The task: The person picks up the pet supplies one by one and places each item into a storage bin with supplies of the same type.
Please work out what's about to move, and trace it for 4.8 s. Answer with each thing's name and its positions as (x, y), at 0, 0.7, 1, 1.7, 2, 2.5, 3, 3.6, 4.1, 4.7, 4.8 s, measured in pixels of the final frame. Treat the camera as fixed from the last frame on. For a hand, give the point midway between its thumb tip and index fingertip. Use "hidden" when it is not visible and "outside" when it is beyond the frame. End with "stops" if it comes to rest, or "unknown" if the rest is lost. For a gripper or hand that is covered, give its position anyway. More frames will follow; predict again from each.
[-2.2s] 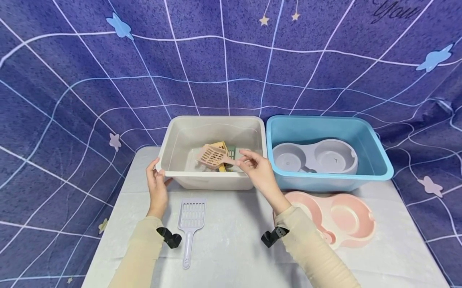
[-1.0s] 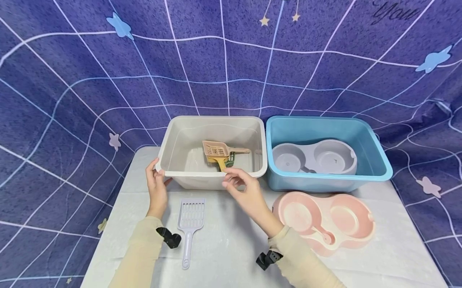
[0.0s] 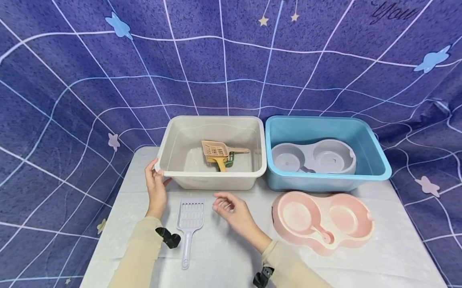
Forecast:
right hand: (209, 202) (201, 221) (198, 226) (192, 239) (190, 244) (188, 246) (184, 246) (185, 245) (186, 245) (188, 242) (189, 241)

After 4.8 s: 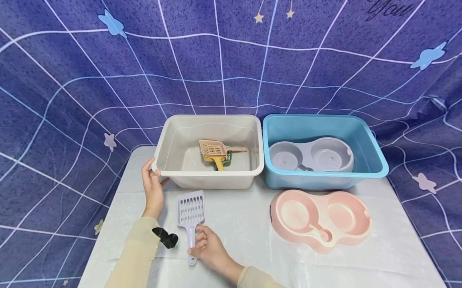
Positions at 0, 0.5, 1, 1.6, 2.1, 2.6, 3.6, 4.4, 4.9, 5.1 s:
lavender litter scoop: (191, 221) (194, 219) (193, 219) (193, 221) (195, 220) (200, 213) (209, 190) (215, 177) (217, 169) (219, 166)
right hand: (187, 241) (190, 239) (190, 242) (190, 245) (192, 243) (196, 237) (205, 214) (210, 199) (213, 191) (215, 188)

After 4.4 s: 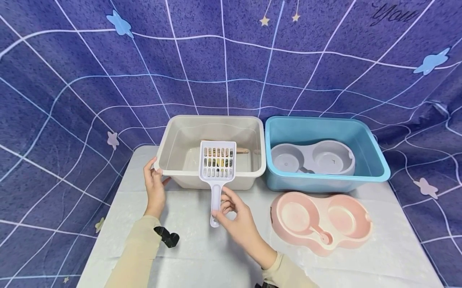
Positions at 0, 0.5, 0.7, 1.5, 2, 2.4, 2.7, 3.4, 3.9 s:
lavender litter scoop: (217, 177) (220, 169) (222, 166) (224, 158) (229, 153) (231, 150) (233, 146) stops
right hand: (212, 199) (216, 191) (218, 188) (222, 178) (226, 171) (228, 167) (230, 163) (229, 156) (228, 156)

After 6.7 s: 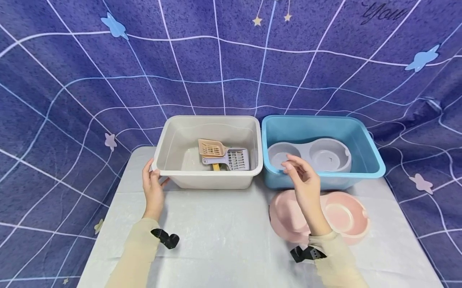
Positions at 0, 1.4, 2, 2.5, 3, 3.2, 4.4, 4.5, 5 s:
right hand: (284, 161) (325, 168) (347, 170) (359, 171) (369, 170) (374, 169) (393, 161) (392, 160) (379, 160)

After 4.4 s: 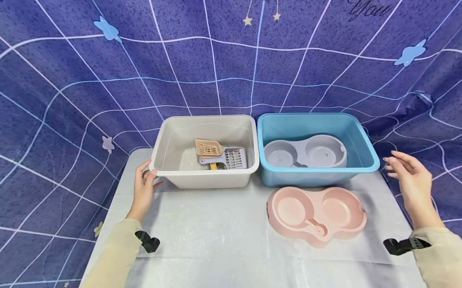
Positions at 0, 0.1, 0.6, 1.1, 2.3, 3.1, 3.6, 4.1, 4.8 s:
left hand: (147, 165) (147, 165) (146, 165) (146, 165) (146, 166) (175, 196) (224, 215) (249, 210) (263, 206)
right hand: (386, 155) (385, 155) (373, 154) (367, 154) stops

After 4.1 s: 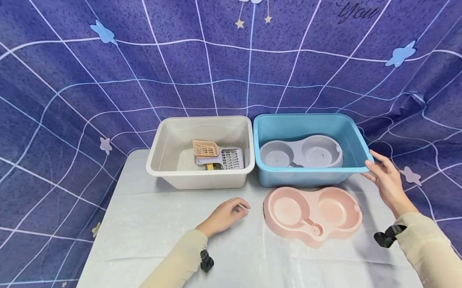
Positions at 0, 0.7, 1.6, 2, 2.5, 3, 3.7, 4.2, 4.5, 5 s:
pink double pet bowl: (313, 214) (313, 214) (313, 213) (313, 214) (313, 214) (314, 214) (314, 215) (308, 213) (306, 211) (299, 208)
left hand: (245, 210) (259, 205) (266, 199) (267, 199) (267, 199) (268, 199) (268, 197) (262, 196) (258, 194) (249, 194)

